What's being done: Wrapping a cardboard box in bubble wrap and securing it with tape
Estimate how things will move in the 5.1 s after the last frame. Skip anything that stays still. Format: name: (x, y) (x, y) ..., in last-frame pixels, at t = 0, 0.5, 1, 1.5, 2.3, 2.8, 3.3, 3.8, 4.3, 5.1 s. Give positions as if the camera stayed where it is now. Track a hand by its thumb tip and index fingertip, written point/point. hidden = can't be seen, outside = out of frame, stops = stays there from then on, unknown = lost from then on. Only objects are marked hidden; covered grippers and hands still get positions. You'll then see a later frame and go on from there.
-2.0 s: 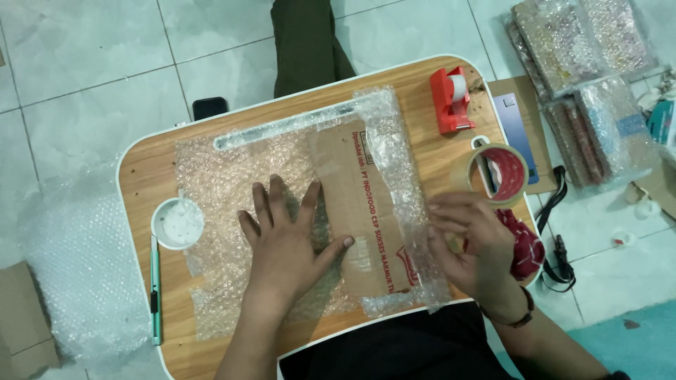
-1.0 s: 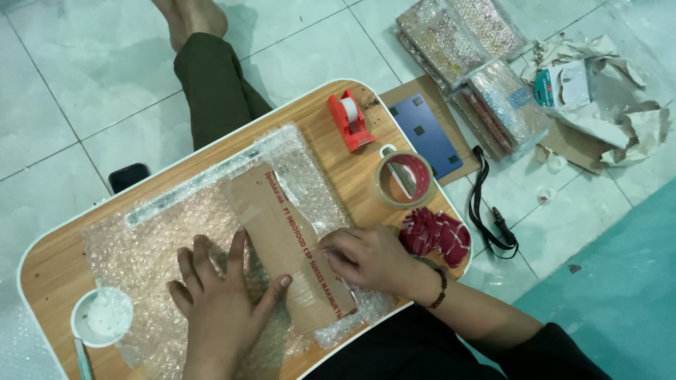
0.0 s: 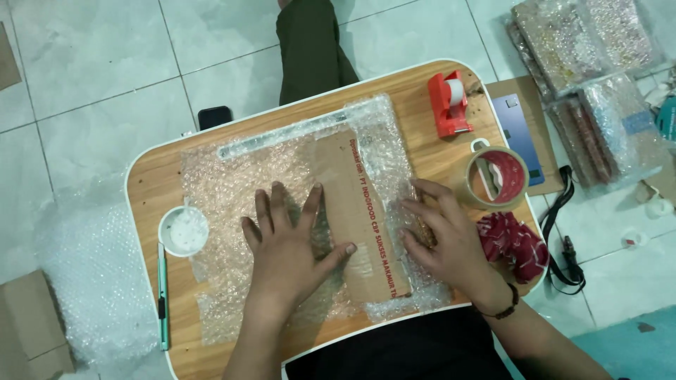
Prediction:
left hand: (355, 243)/(315, 184) (355, 245)/(317, 186) (332, 246)/(319, 190) (338, 263)/(319, 190) (334, 262)/(319, 190) (334, 259)/(313, 193) (333, 260)/(315, 195) (329, 252)/(313, 196) (342, 251)/(317, 191) (340, 253)/(312, 196)
right hand: (401, 229)/(401, 199) (400, 228)/(400, 198) (399, 226)/(397, 194) (400, 229)/(396, 191) (392, 237)/(387, 194) (393, 234)/(390, 190) (414, 232)/(392, 195) (423, 233)/(403, 197) (434, 232)/(430, 203) (420, 244)/(416, 236)

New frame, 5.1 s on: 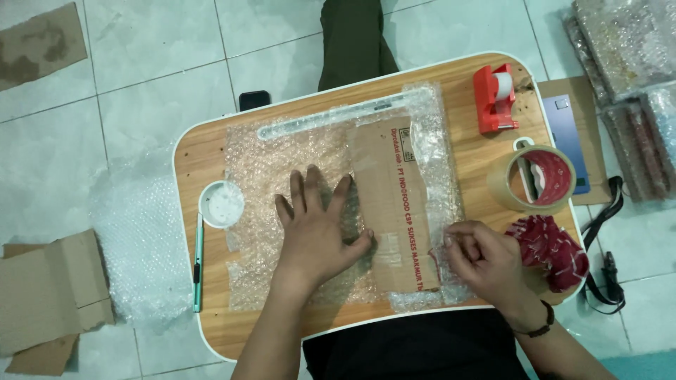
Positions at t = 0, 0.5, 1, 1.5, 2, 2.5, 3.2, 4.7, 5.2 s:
printed brown cardboard box: (395, 205) (395, 205) (395, 205) (411, 207) (413, 205) (410, 209) (407, 206) (390, 208) (389, 208)
bubble wrap sheet: (342, 205) (342, 205) (342, 205) (352, 202) (356, 200) (353, 204) (357, 201) (345, 203) (339, 210)
left hand: (370, 240)/(347, 182) (369, 241)/(347, 182) (370, 240)/(346, 180) (367, 216)/(343, 187) (395, 223)/(349, 179) (406, 220)/(379, 203) (399, 214)/(374, 196) (391, 217)/(369, 196) (387, 221)/(355, 178)
right hand: (450, 240)/(447, 231) (446, 244)/(446, 233) (432, 228)/(445, 185) (466, 214)/(487, 178) (478, 223)/(487, 179) (488, 214)/(493, 176) (488, 221)/(491, 187) (463, 254)/(468, 234) (435, 244)/(433, 210)

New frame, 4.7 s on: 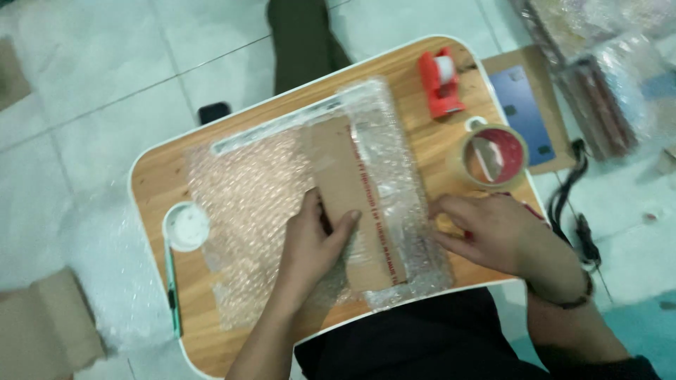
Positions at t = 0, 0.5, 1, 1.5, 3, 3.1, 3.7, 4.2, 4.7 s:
printed brown cardboard box: (357, 204) (351, 205) (350, 206) (353, 198) (361, 200) (360, 200) (365, 198) (369, 201) (373, 199)
bubble wrap sheet: (311, 206) (303, 214) (302, 219) (307, 213) (296, 216) (295, 214) (306, 206) (310, 207) (312, 203)
left hand: (356, 213)/(333, 195) (350, 218)/(316, 179) (345, 223)/(309, 176) (342, 226)/(328, 198) (328, 214)/(333, 204) (327, 213)/(330, 201) (348, 214)/(342, 201) (344, 230)/(325, 182) (340, 218)/(324, 178)
right hand: (433, 239)/(435, 218) (402, 233)/(395, 201) (430, 209)/(426, 192) (427, 211)/(412, 172) (405, 228)/(389, 176) (403, 226)/(395, 173) (406, 224)/(401, 173) (404, 231)/(400, 179) (427, 209)/(407, 177)

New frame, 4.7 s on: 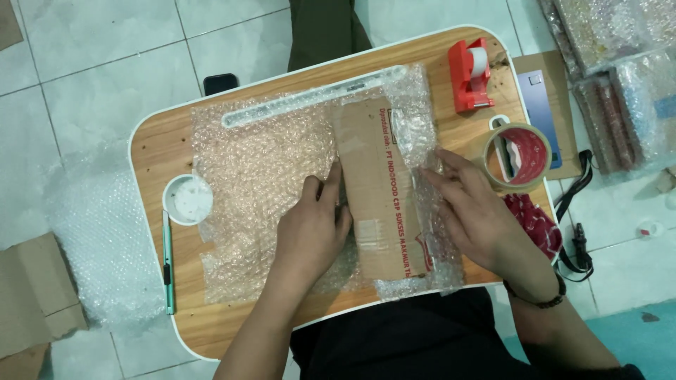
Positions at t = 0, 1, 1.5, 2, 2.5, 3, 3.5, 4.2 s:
left hand: (348, 206)/(335, 163) (347, 203)/(336, 164) (376, 230)/(335, 157) (406, 297)/(398, 191) (408, 278)/(397, 189) (402, 277)/(396, 187) (271, 196)/(239, 169) (336, 228)/(325, 206)
right hand: (440, 205)/(424, 170) (433, 207)/(420, 170) (418, 235)/(419, 172) (429, 275)/(434, 198) (430, 277)/(429, 207) (428, 272)/(429, 205) (444, 223)/(431, 194) (435, 222)/(419, 194)

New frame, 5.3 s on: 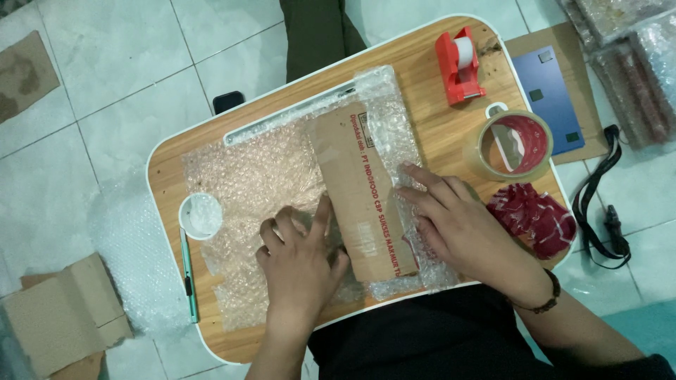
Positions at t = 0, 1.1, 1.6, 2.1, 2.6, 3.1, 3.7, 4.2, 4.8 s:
red tape dispenser: (459, 65) (459, 65) (459, 65) (453, 67) (358, 203) (277, 252) (273, 258) (269, 257) (266, 260)
left hand: (342, 253)/(324, 198) (341, 254)/(323, 201) (310, 239)/(283, 200) (346, 215)/(336, 182) (331, 260)/(271, 204) (277, 274)/(256, 247) (273, 277)/(256, 254) stops
right hand: (417, 221)/(398, 192) (416, 228)/(401, 193) (466, 202)/(496, 221) (447, 106)/(486, 92) (384, 229)/(371, 191) (300, 257)/(296, 223) (278, 246)/(298, 235) (280, 240)/(302, 235) (284, 254)/(306, 237)

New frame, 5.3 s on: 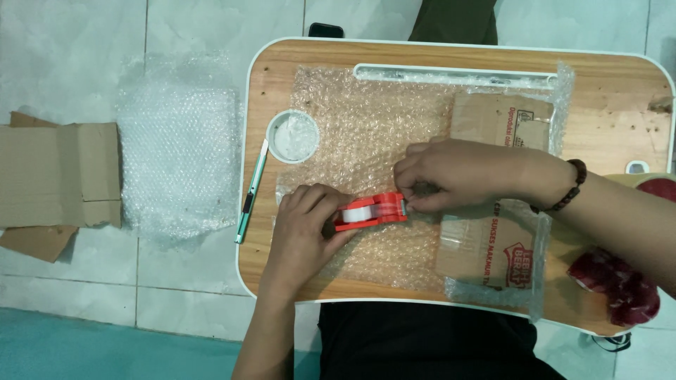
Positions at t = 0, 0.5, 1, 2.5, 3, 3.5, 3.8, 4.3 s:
red tape dispenser: (370, 212) (368, 214) (371, 214) outside outside stops
piece of clear tape: hidden hidden hidden hidden (562, 271) (542, 255) (495, 223) (497, 208)
left hand: (358, 231)/(353, 204) (357, 232)/(353, 201) (359, 229)/(350, 201) (447, 230)/(440, 196) (570, 295)/(564, 264) (533, 256)/(532, 250) (486, 222)/(484, 220) (488, 219)/(486, 207)
right hand: (407, 213)/(422, 204) (406, 205)/(413, 195) (512, 169)/(502, 131) outside (597, 321)/(552, 272) (558, 286)/(563, 239) (651, 170)/(670, 130) (594, 159)/(638, 87)

